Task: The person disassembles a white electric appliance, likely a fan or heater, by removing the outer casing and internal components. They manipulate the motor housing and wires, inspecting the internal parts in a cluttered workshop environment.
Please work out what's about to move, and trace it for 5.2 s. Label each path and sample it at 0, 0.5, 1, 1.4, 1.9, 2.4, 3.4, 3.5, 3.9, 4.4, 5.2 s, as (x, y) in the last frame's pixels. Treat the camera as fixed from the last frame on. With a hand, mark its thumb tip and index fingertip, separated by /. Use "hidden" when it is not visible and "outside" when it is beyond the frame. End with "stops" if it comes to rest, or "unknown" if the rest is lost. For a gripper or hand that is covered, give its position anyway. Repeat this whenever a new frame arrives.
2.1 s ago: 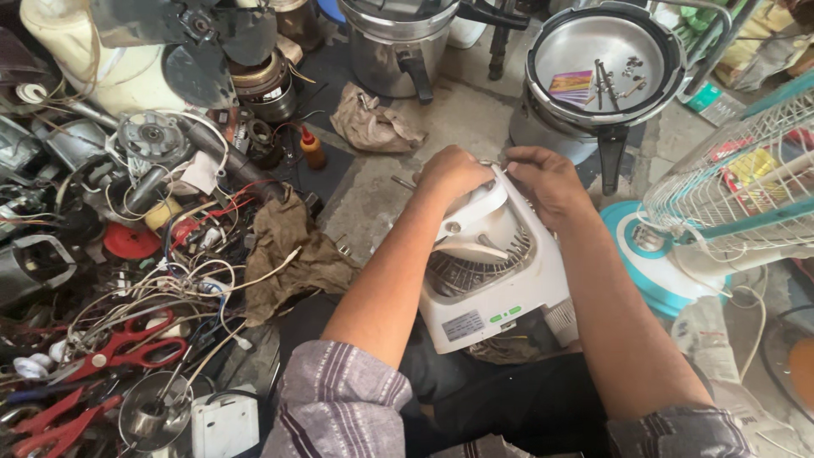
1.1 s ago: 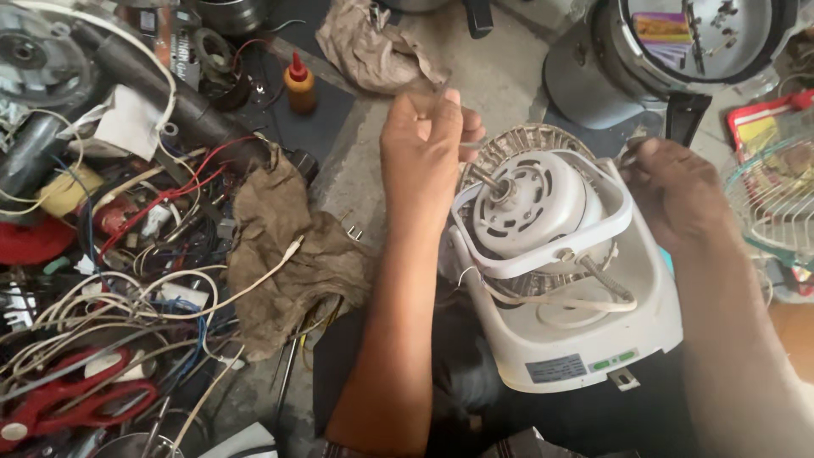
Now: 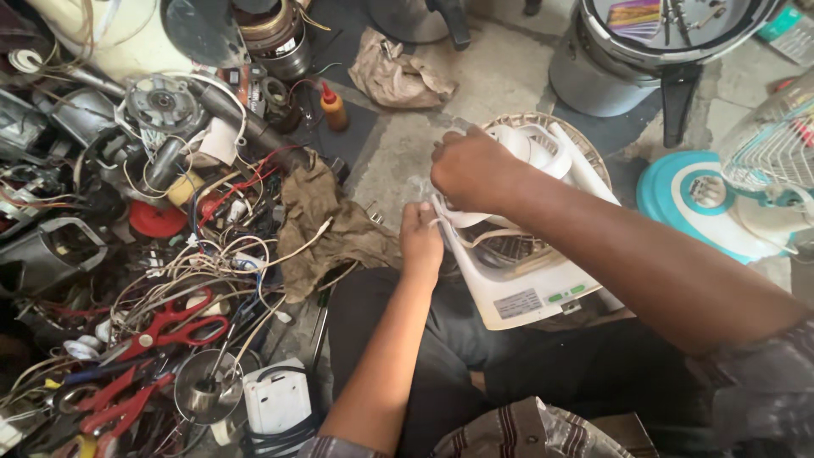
white fan motor housing with pivot ring and cord: (524, 165) (527, 172) (527, 178) (527, 181) (523, 177) (515, 177) (501, 174) (496, 176) (459, 201) (459, 201) (516, 181)
white U-shaped fan base: (541, 282) (528, 289) (530, 294) (527, 300) (521, 300) (515, 292) (512, 290) (509, 292) (525, 283) (525, 283) (542, 285)
left hand: (426, 204)/(433, 212) (431, 201)/(446, 203) (428, 196)/(445, 203) (423, 194)/(447, 211) (439, 201)/(454, 216) (426, 198)/(433, 202) (427, 187)/(441, 187) (425, 186)/(436, 184) (385, 179)/(400, 174) (372, 176)/(399, 151) (404, 189)/(399, 180)
right hand: (455, 192)/(456, 181) (445, 198)/(450, 187) (442, 199)/(449, 184) (440, 199)/(449, 182) (441, 197)/(448, 181) (444, 188)/(450, 179) (441, 190)/(447, 179) (441, 190)/(437, 183) (380, 196)/(380, 176) (613, 184)/(627, 174) (638, 253)/(622, 237)

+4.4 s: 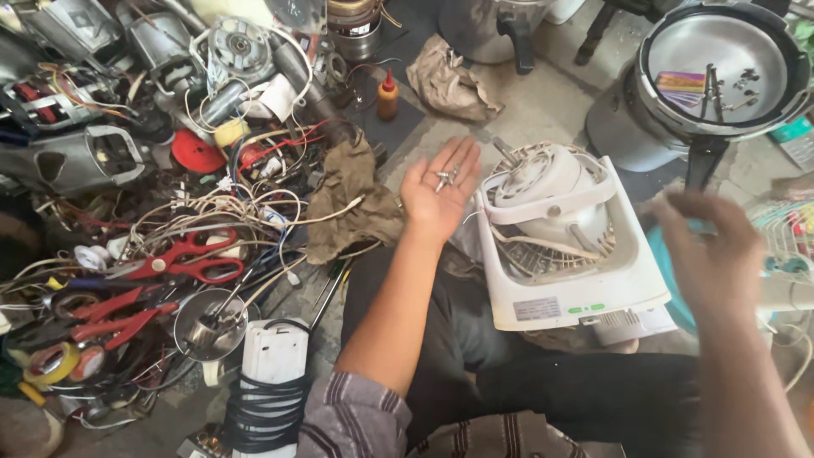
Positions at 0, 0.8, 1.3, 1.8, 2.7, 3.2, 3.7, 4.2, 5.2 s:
white fan motor housing with pivot ring and cord: (553, 193) (582, 188) (563, 188) (558, 193) (568, 192) (567, 193) (554, 177) (566, 198) (575, 199)
white U-shaped fan base: (572, 288) (564, 296) (568, 298) (597, 295) (635, 286) (631, 288) (673, 295) (663, 289) (641, 289)
bunch of small bolts and washers: (446, 178) hidden hidden (431, 192) stops
left hand: (425, 162)/(457, 146) (439, 185)/(435, 176) (537, 157)/(531, 156) (517, 147)/(525, 155) (519, 156)/(545, 159) (509, 150)/(539, 152) (502, 152)/(498, 149) (508, 148)/(545, 159) (510, 160)/(546, 167)
right hand: (664, 211)/(676, 206) (666, 280)/(645, 268) (645, 281)/(632, 263) (678, 268)/(654, 251) (713, 256)/(696, 226) (716, 260)/(699, 220) (788, 269)/(749, 245) (766, 251)/(727, 227) (738, 256)/(710, 222)

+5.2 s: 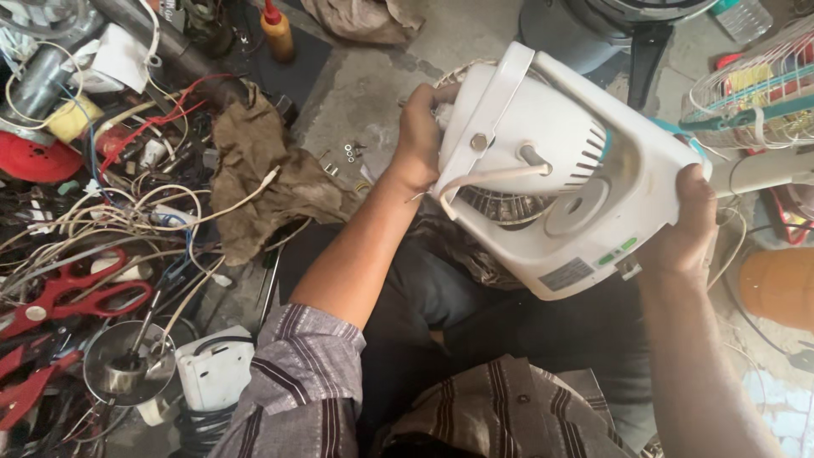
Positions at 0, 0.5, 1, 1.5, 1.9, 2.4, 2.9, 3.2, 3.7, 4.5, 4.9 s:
white fan motor housing with pivot ring and cord: (519, 136) (513, 157) (513, 173) (516, 171) (518, 176) (532, 160) (528, 163) (526, 165) (529, 166) (531, 162) (532, 171)
white U-shaped fan base: (598, 226) (616, 231) (627, 238) (631, 238) (631, 236) (620, 234) (623, 235) (622, 233) (625, 232) (628, 228) (631, 224)
left hand: (434, 90)/(478, 92) (445, 92)/(484, 100) (459, 103)/(493, 111) (465, 104)/(498, 101) (471, 107)/(503, 106) (464, 104)/(497, 98) (464, 107)/(499, 107) (463, 108)/(499, 107) (464, 113)/(499, 109) (467, 114)/(500, 112) (470, 115)/(497, 106)
right hand: (700, 175)/(664, 135) (732, 179)/(694, 146) (741, 186)/(700, 157) (747, 183)/(698, 151) (743, 188)/(701, 153) (722, 179)/(667, 143) (723, 178)/(668, 139) (721, 178)/(669, 139) (723, 178)/(666, 138) (720, 168)/(672, 139) (730, 167)/(680, 138)

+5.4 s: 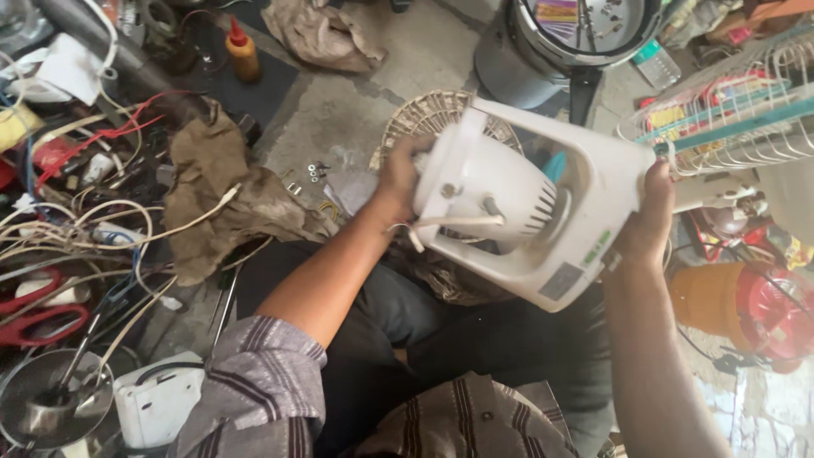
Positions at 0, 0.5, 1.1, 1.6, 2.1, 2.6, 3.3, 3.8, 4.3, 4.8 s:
white fan motor housing with pivot ring and cord: (483, 184) (497, 193) (505, 189) (366, 145) (367, 138) (489, 169) (494, 178) (495, 176) (492, 169) (501, 161)
white U-shaped fan base: (579, 226) (601, 230) (607, 222) (515, 157) (528, 181) (595, 193) (599, 207) (601, 204) (595, 200) (593, 204)
left hand: (418, 141)/(450, 146) (442, 141)/(471, 144) (440, 144)/(469, 145) (402, 122)/(434, 119) (399, 120)/(429, 116) (430, 120)/(452, 121) (432, 129)/(456, 127) (421, 130)/(450, 128) (419, 133)/(450, 134) (438, 133)/(452, 120)
right hand: (667, 175)/(625, 167) (655, 215)/(615, 180) (660, 199)/(612, 163) (534, 223)/(638, 90) (522, 269)/(654, 99) (674, 200)/(595, 183) (664, 219)/(592, 190) (666, 218)/(592, 190) (657, 197)/(583, 174) (652, 176)/(601, 161)

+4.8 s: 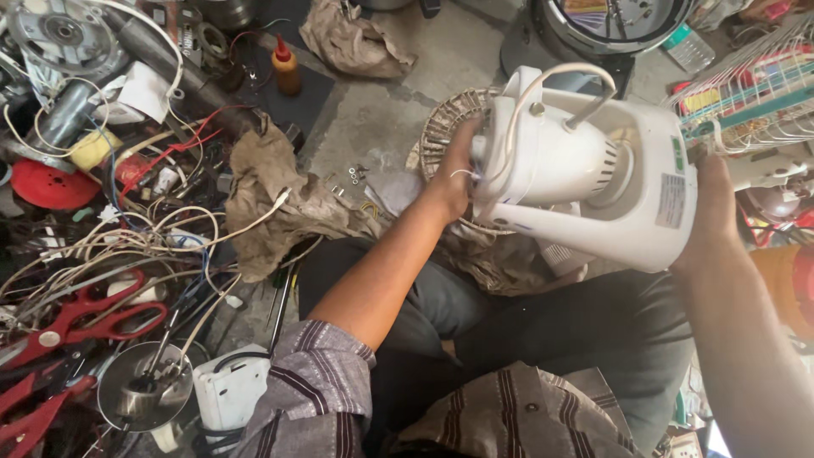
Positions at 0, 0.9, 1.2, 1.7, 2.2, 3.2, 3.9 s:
white fan motor housing with pivot ring and cord: (547, 153) (537, 136) (528, 139) (569, 126) (600, 113) (475, 111) (481, 119)
white U-shaped fan base: (645, 191) (614, 212) (576, 226) (533, 226) (602, 202) (557, 147) (551, 150)
left hand: (483, 130)/(494, 117) (484, 118)/(476, 149) (514, 117)/(485, 108) (597, 134)/(526, 62) (631, 108)/(549, 48) (464, 64)/(437, 62) (474, 65)/(442, 46)
right hand: (709, 156)/(651, 147) (658, 158)/(609, 163) (617, 175)/(577, 166) (579, 169)/(546, 150) (615, 164)/(600, 151) (538, 212)/(546, 191) (502, 233)/(523, 204)

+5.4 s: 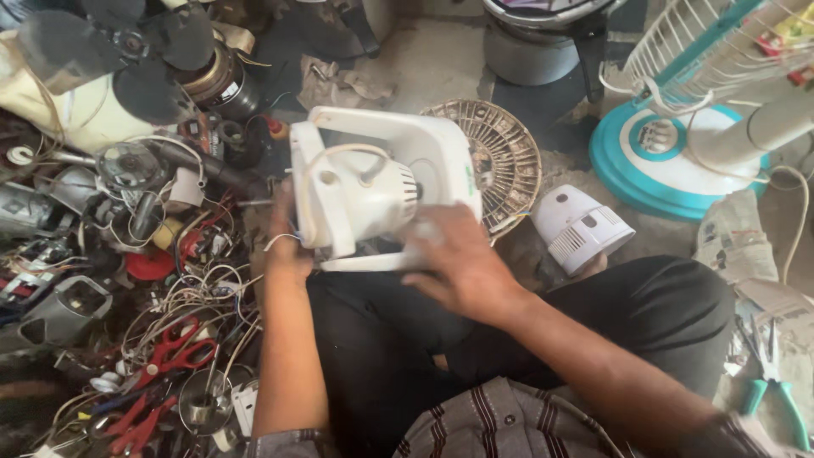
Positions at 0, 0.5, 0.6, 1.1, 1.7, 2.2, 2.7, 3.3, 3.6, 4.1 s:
white fan motor housing with pivot ring and cord: (352, 197) (363, 204) (352, 202) (351, 204) (357, 181) (366, 187) (361, 208) (355, 205) (362, 224) (368, 226)
white U-shaped fan base: (439, 178) (449, 176) (447, 179) (462, 174) (512, 164) (513, 237) (495, 270) (514, 204) (552, 172) (568, 182)
left hand: (286, 187)/(307, 177) (296, 206)/(311, 185) (291, 212)/(310, 183) (300, 217)/(327, 182) (303, 213)/(328, 180) (313, 209)/(332, 185) (309, 227)/(324, 202) (297, 232)/(321, 196) (295, 223)/(322, 187) (305, 224)/(322, 190)
right hand: (420, 269)/(421, 226) (476, 210)/(495, 181) (475, 212)/(495, 180) (489, 208)/(504, 178) (552, 198)/(529, 186) (505, 283)/(445, 286) (485, 329)/(428, 346) (550, 249)/(506, 229) (556, 235)/(565, 204) (566, 230)/(622, 190)

